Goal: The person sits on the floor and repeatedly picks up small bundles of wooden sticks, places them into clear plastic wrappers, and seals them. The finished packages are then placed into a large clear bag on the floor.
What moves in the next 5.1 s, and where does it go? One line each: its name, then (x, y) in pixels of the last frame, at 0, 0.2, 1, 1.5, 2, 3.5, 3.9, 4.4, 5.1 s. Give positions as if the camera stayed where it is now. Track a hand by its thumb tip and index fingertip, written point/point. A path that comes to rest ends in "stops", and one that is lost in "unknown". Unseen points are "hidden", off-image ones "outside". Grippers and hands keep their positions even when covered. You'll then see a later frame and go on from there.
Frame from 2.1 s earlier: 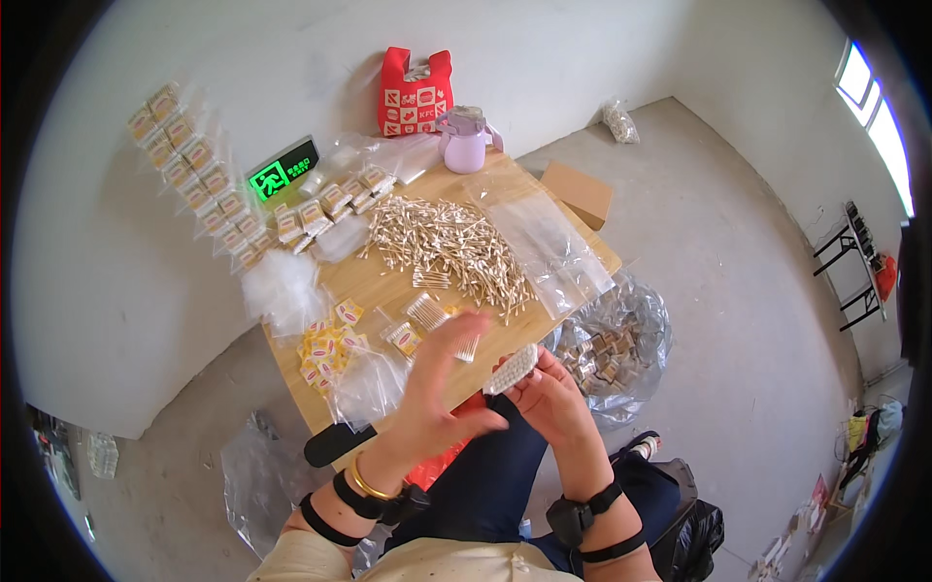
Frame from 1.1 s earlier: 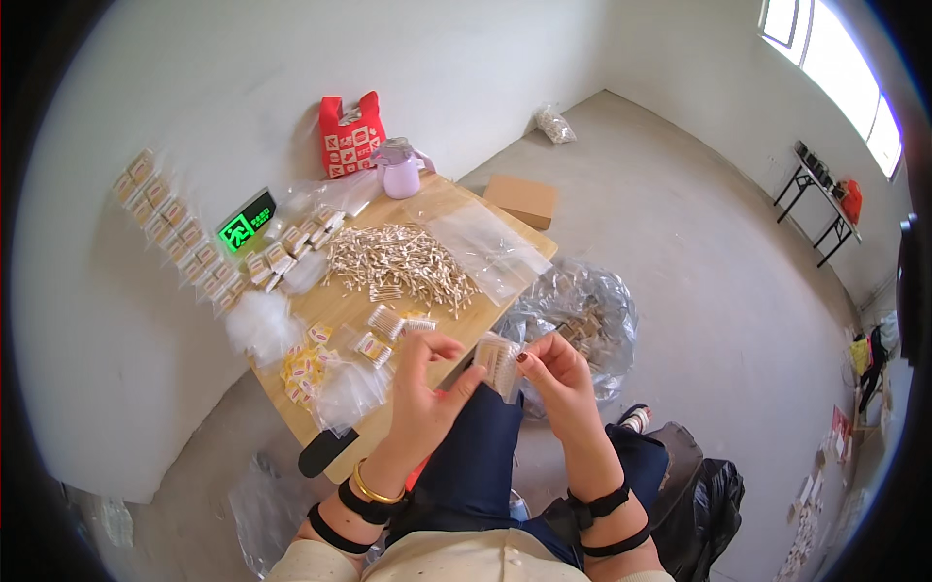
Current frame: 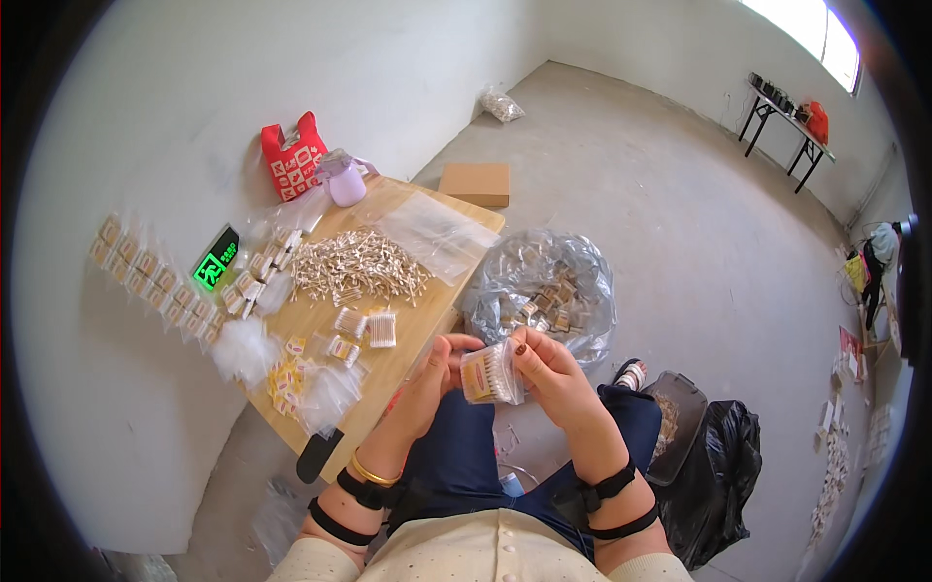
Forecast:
bundle of cotton swabs: (488, 374) (483, 370) (514, 359) (515, 348) (522, 354) (552, 353) (560, 353) (687, 385) hidden
small clear zip bag: (492, 374) (490, 369) (511, 359) (512, 347) (517, 354) (514, 354) (509, 353) (504, 358) (525, 366)
yellow paper label: (476, 375) (474, 371) (511, 361) (518, 354) (526, 357) (529, 356) (528, 356) (505, 354) (526, 365)
left hand: (445, 335)/(471, 355) (445, 337)/(471, 351) (476, 329)/(481, 353) (487, 315)/(473, 335) (491, 318)/(492, 348) (479, 322)/(481, 344) (531, 353)/(513, 357) (497, 344)/(486, 346) (521, 357)/(511, 365)
right hand: (519, 344)/(512, 358) (531, 339)/(524, 351) (552, 329)/(540, 324) (555, 330)/(543, 328) (562, 330)/(547, 329) (591, 323)/(570, 336) (593, 325)/(576, 335) (722, 377)/(704, 382) (657, 382)/(652, 380)

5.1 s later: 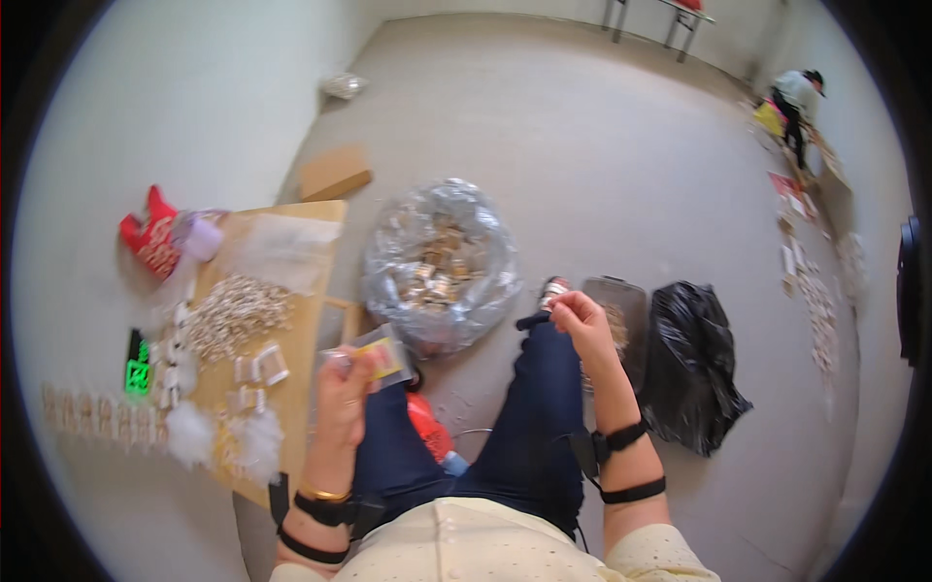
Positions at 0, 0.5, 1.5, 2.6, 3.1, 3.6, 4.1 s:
small clear zip bag: (376, 359) (348, 383) hidden hidden hidden hidden hidden
yellow paper label: (377, 358) (351, 381) (279, 344) hidden hidden hidden hidden
bundle of cotton swabs: (250, 397) (250, 397) (250, 397) (237, 397) (309, 377) (364, 359) (361, 381)
small clear zip bag: (248, 397) (248, 397) (248, 397) (238, 399) (309, 377) (363, 363) (367, 377)
yellow paper label: (255, 399) (255, 399) (255, 399) hidden hidden hidden (353, 387)
left hand: (366, 354)/(363, 364) (348, 377)/(341, 385) (265, 459)/(233, 460) (238, 410)/(230, 395) (299, 388)/(287, 377) (357, 385)/(354, 387) (316, 366)/(357, 380)
right hand: (557, 308)/(551, 309) (371, 377)/(370, 375) (281, 342)/(285, 337) (260, 411)/(262, 398) (330, 373)/(333, 370) (379, 388)/(388, 382) (402, 353)/(400, 354)

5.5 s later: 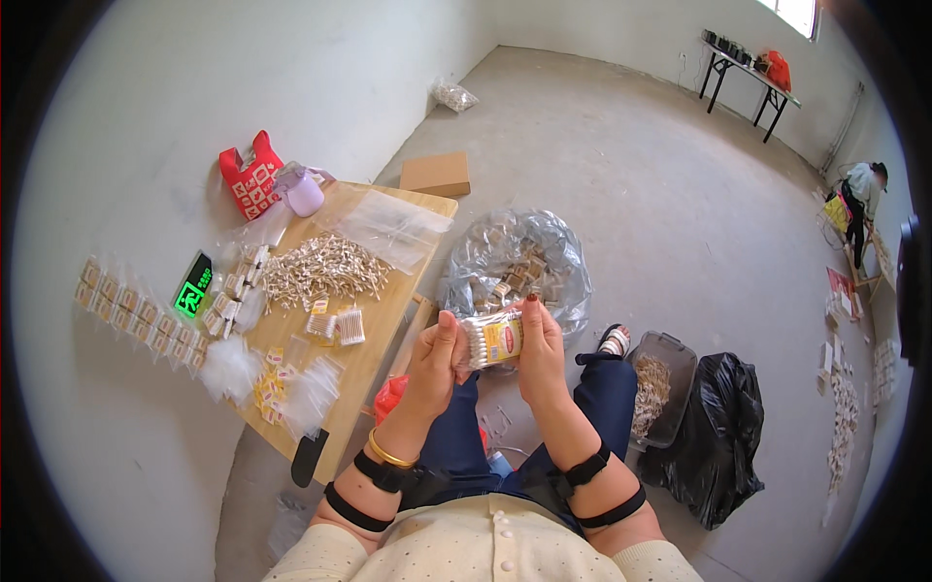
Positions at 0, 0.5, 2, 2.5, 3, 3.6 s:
bundle of cotton swabs: (492, 339) (493, 339) (459, 337) (445, 346) (438, 357) (579, 360)
small clear zip bag: (486, 340) (477, 340) (294, 400) (311, 387) hidden hidden
yellow paper label: (498, 339) (494, 339) (465, 336) (451, 344) (438, 357) (317, 366)
left hand: (442, 312)/(451, 362) (458, 319)/(459, 350) (320, 406)/(288, 391) (339, 404)/(307, 386) (438, 359)/(418, 337) (319, 367)/(314, 362)
right hand: (535, 299)/(509, 312) (530, 300)/(510, 315) (479, 304)/(469, 318) (464, 313)/(454, 324) (457, 320)/(456, 340) (600, 338)/(589, 346)

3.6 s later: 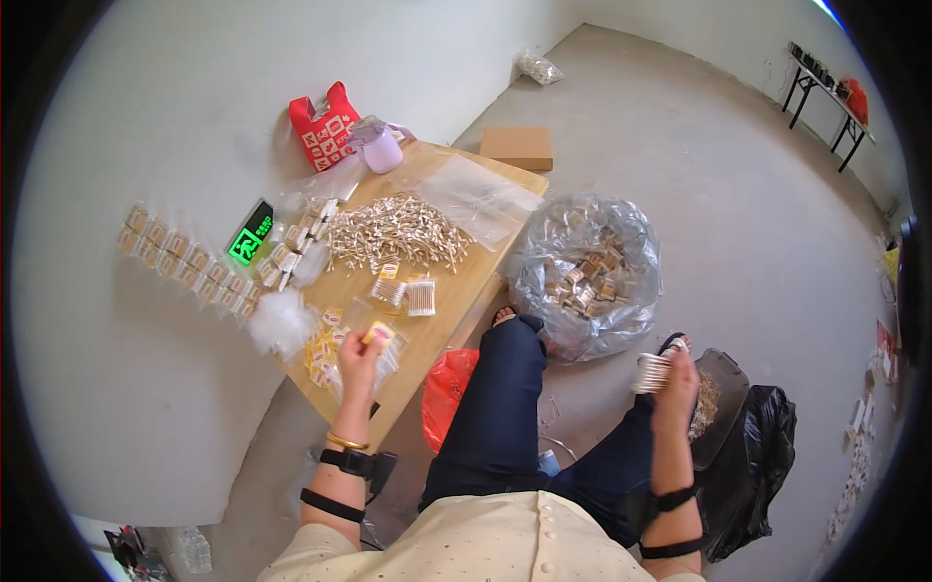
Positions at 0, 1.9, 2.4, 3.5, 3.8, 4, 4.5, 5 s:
bundle of cotton swabs: (421, 298) (401, 292) (481, 333) (551, 399) (539, 365) (538, 362) (544, 363) (551, 340)
small clear zip bag: (421, 295) (401, 291) (484, 329) (551, 395) (542, 365) (542, 362) (549, 363) (552, 346)
yellow paper label: hidden hidden (482, 343) hidden hidden (526, 362) (530, 361) hidden
left hand: (381, 338)/(376, 331) (411, 305)/(398, 295) (477, 344)/(484, 318) (562, 406)/(564, 384) (535, 373)/(517, 337) (507, 354)/(483, 301) (500, 356)/(483, 305) (550, 372)/(538, 358)
right hand: (677, 354)/(666, 360) (682, 333)/(673, 337) (550, 322)/(542, 315) (547, 382)/(542, 365) (565, 375)/(563, 367) (580, 375)/(578, 371) (602, 361)/(591, 365) (569, 367)/(573, 365)

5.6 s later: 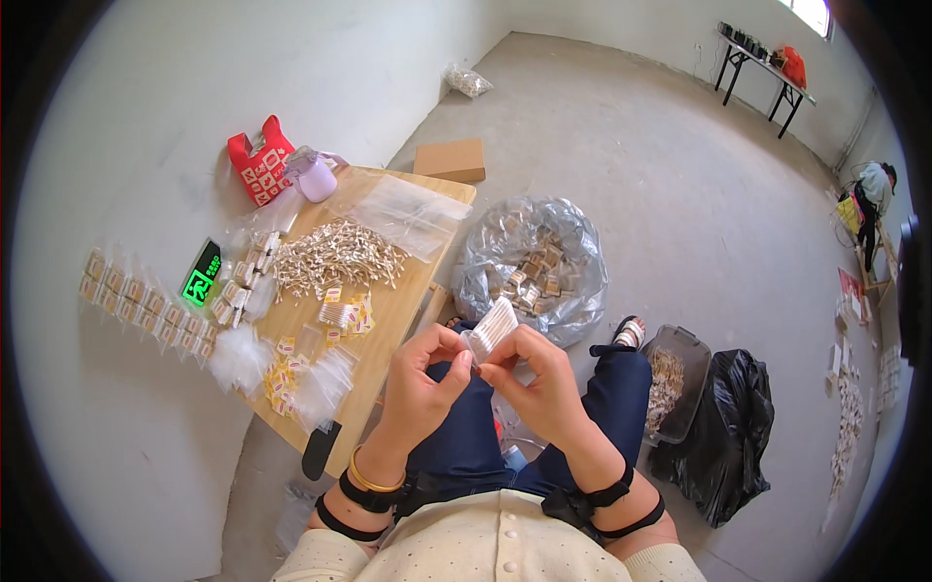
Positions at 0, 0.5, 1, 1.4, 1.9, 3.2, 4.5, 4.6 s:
bundle of cotton swabs: (494, 326) (469, 349) (480, 338) (475, 337) (457, 340) (446, 342) (501, 328) (499, 328)
small clear zip bag: (489, 330) (475, 349) (479, 338) (472, 337) (453, 340) (434, 344) (454, 338) (451, 339)
yellow paper label: hidden (456, 355) (478, 343) (478, 337) (464, 341) (446, 344) (505, 328) (505, 328)
left hand: (467, 354)/(463, 355) (420, 323)/(459, 328) (447, 319)/(463, 316) (436, 304)/(462, 293) (427, 312)/(428, 331) (401, 322)/(402, 331) (436, 316)/(428, 321) (428, 317)/(422, 322)
right hand: (485, 369)/(499, 364) (522, 346)/(514, 348) (517, 310)/(508, 305) (513, 303)/(498, 311) (487, 308)/(475, 317) (482, 304)/(469, 324) (538, 288)/(516, 305) (537, 289)/(515, 306)

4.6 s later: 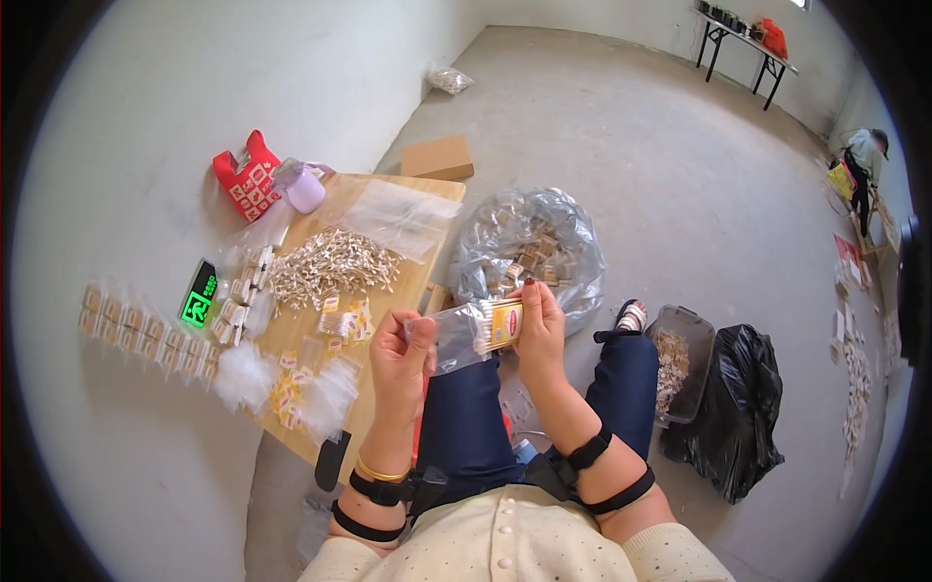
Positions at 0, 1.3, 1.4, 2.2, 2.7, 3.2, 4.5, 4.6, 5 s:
bundle of cotton swabs: (499, 324) (475, 328) (463, 335) (584, 320) (690, 333) (696, 332) hidden hidden hidden
small clear zip bag: (451, 339) (305, 399) hidden hidden hidden hidden hidden hidden hidden
yellow paper label: (505, 323) (491, 323) (479, 331) (370, 333) (366, 330) hidden hidden hidden hidden
clear packet of cotton swabs: (335, 323) (335, 323) (335, 323) (335, 323) (332, 323) (297, 325) (514, 315) (521, 316) (533, 310)
left hand: (427, 319)/(422, 324) (322, 392)/(305, 389) (343, 373)/(328, 365) (371, 334)/(362, 332) (350, 330)/(311, 304) (305, 341)/(289, 310) (499, 320)/(490, 300) (500, 324)/(485, 306) (518, 339)/(510, 342)
right hand: (534, 281)/(514, 300) (491, 288)/(480, 303) (479, 294)/(469, 311) (609, 291)/(596, 303) (715, 312)/(700, 322) (724, 316)/(713, 320) (545, 317)/(542, 320) (543, 320)/(542, 322) (528, 349)/(540, 344)

